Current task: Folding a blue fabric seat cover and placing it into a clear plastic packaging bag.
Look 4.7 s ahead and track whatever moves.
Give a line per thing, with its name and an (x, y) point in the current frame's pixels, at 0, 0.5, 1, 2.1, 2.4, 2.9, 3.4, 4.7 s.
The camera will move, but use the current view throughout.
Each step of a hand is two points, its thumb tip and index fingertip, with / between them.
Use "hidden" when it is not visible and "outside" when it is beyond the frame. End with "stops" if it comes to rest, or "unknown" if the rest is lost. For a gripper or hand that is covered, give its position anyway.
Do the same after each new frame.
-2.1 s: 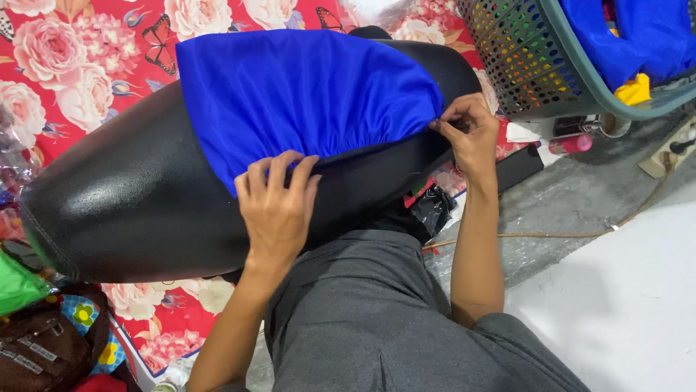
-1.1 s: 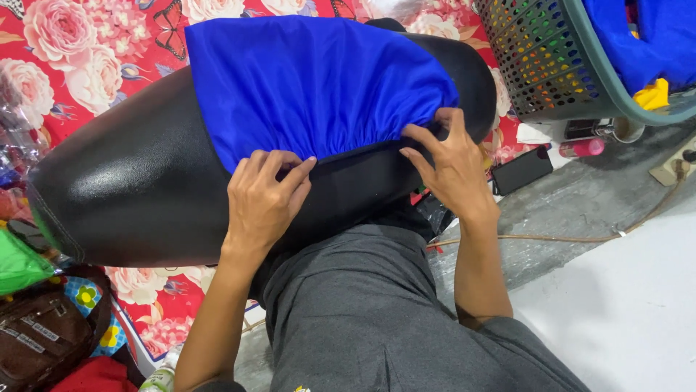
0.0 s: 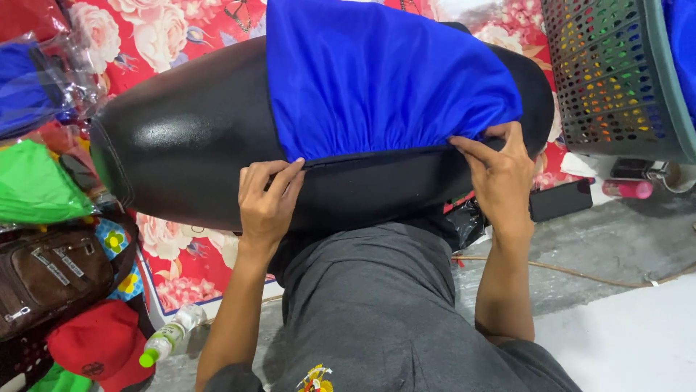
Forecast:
blue fabric seat cover: (381, 82) (380, 78) (378, 80) (372, 87) (375, 86) (381, 89) (389, 117) (388, 119)
left hand: (298, 166)/(301, 160) (324, 161)/(323, 161) (319, 161)/(320, 165) (305, 171)/(305, 168) (301, 170)/(302, 165) (299, 177)/(302, 175) (342, 223)/(338, 224) (232, 91)/(221, 79)
right hand: (464, 149)/(451, 143) (463, 149)/(452, 143) (472, 144)/(462, 138) (500, 139)/(505, 140) (496, 139)/(510, 130) (500, 146)/(506, 134) (526, 118)/(537, 108) (521, 119)/(530, 110)

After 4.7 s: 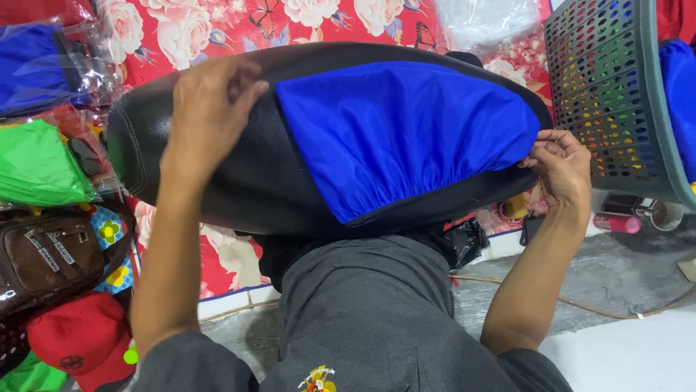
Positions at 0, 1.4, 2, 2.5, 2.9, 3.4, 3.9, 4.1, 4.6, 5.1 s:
blue fabric seat cover: (400, 133) (344, 121) (336, 133) (335, 143) (335, 136) stops
left hand: (263, 88)/(255, 75) (329, 228)/(347, 210) (317, 246)/(335, 233) (325, 252)/(327, 243) (317, 221)/(308, 203) (309, 189)/(304, 184) (309, 186)/(297, 182) (305, 185)/(297, 183) (314, 188)/(296, 184) (283, 211)/(309, 193)
right hand: (527, 144)/(536, 137) (360, 263)/(371, 239) (363, 312)/(365, 293) (357, 265)/(336, 248) (344, 193)/(348, 188) (334, 162)/(348, 174) (364, 182)/(356, 162) (369, 176)/(363, 167) (368, 177)/(352, 173) (363, 179)/(353, 171)

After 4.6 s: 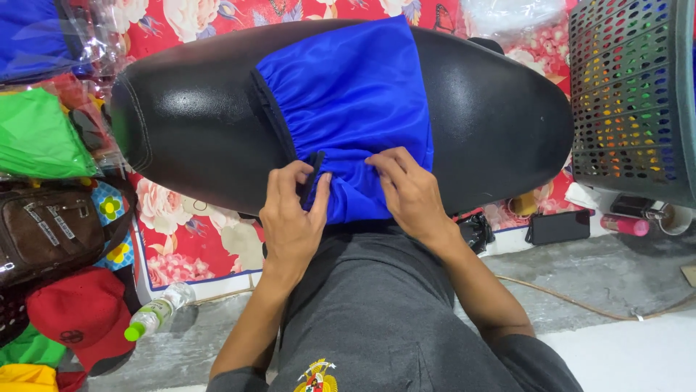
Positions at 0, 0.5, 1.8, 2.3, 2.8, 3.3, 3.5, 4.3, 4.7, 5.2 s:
blue fabric seat cover: (351, 115) (351, 118) (347, 104) (362, 130) (365, 119) stops
left hand: (325, 175)/(307, 170) (292, 198)/(320, 180) (259, 145)/(272, 78) (303, 113)/(286, 153) (299, 110)/(296, 103) (327, 175)/(320, 150) (327, 151)/(314, 115) (327, 151)/(317, 109) stops
right hand: (381, 167)/(366, 162) (377, 169)/(366, 159) (364, 123)/(371, 130) (404, 187)/(384, 114) (428, 112)/(428, 106) (431, 114)/(437, 102) (418, 139)/(438, 93) (435, 100)/(445, 75) (430, 104)/(445, 87) (430, 111)/(451, 78)

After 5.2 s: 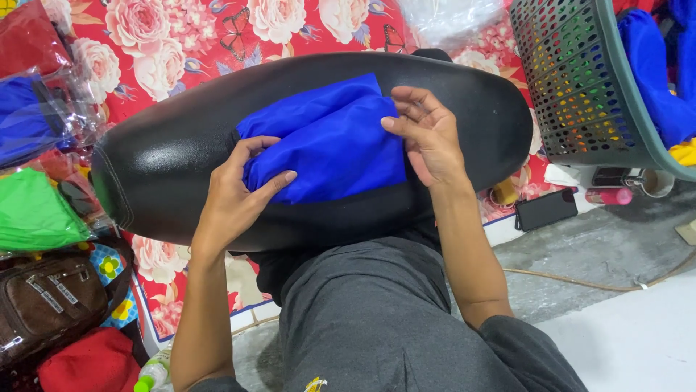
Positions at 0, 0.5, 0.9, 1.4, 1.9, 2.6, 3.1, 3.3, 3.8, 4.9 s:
blue fabric seat cover: (324, 139) (323, 135) (319, 132) (314, 132) (309, 134) (310, 133) (312, 134) (313, 134) (310, 134) (313, 139)
left hand: (294, 174)/(275, 140) (297, 145)/(278, 114) (279, 116)/(257, 118) (273, 118)/(256, 103) (272, 118)/(257, 104) (259, 114)/(262, 113) (258, 116)/(264, 116) (261, 116)/(266, 111) (255, 121)/(255, 117) (322, 151)/(301, 100)
right hand: (381, 123)/(396, 90) (385, 113)/(380, 96) (386, 109)/(377, 99) (368, 96)/(372, 82) (333, 124)/(338, 81) (311, 146)/(299, 106) (315, 145)/(312, 92) (314, 145)/(313, 93) (313, 146)/(311, 93) (324, 128)/(330, 81)

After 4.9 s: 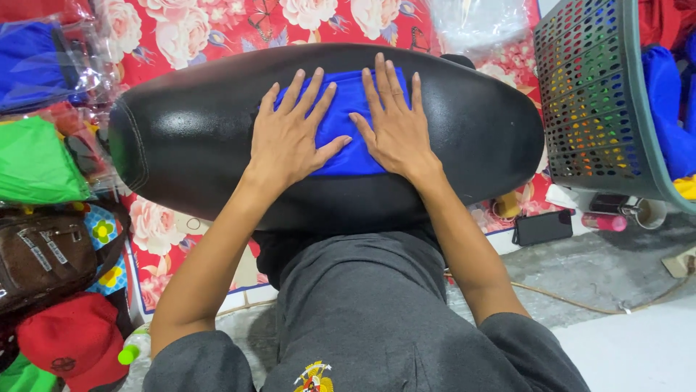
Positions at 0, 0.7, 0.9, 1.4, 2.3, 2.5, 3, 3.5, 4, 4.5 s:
blue fabric seat cover: (339, 123) (343, 123) (342, 124) (343, 124) (347, 155) (345, 139) (402, 51) (397, 113) (399, 127) (406, 125)
left hand: (347, 136)/(333, 83) (337, 137)/(325, 81) (347, 136)/(327, 79) (320, 113)/(311, 72) (297, 141)/(296, 117) (309, 102)/(305, 85) (495, 17)/(500, 14) (465, 98)/(483, 53) outside/(392, 24) (400, 23)/(376, 32)
right hand: (351, 114)/(364, 68) (321, 125)/(320, 76) (354, 107)/(363, 60) (374, 104)/(384, 58) (390, 106)/(406, 58) (397, 79)/(419, 29) (478, 87)/(453, 75) (482, 126)/(453, 114) (461, 119)/(444, 104) (458, 108)/(470, 102)

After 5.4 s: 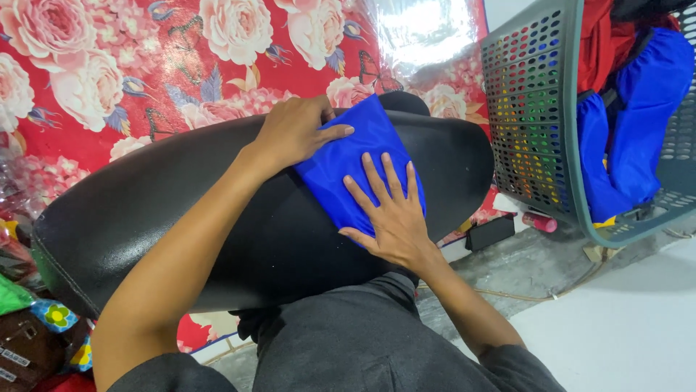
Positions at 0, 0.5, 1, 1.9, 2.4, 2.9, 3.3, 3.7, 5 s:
left hand: (353, 130)/(330, 127) (387, 163)/(396, 139) (393, 188)/(411, 147) (267, 81)/(252, 73) (281, 97)/(269, 84) (288, 95)/(277, 84) (290, 96)/(278, 87) (290, 97)/(278, 86) (284, 100)/(275, 89)
right hand: (338, 234)/(343, 176) (339, 229)/(342, 181) (335, 236)/(348, 181) (340, 243)/(348, 178) (436, 32)/(444, 14) (413, 52)/(426, 25) (420, 35)/(462, 27) (420, 45)/(436, 52) (476, 10)/(485, 15)

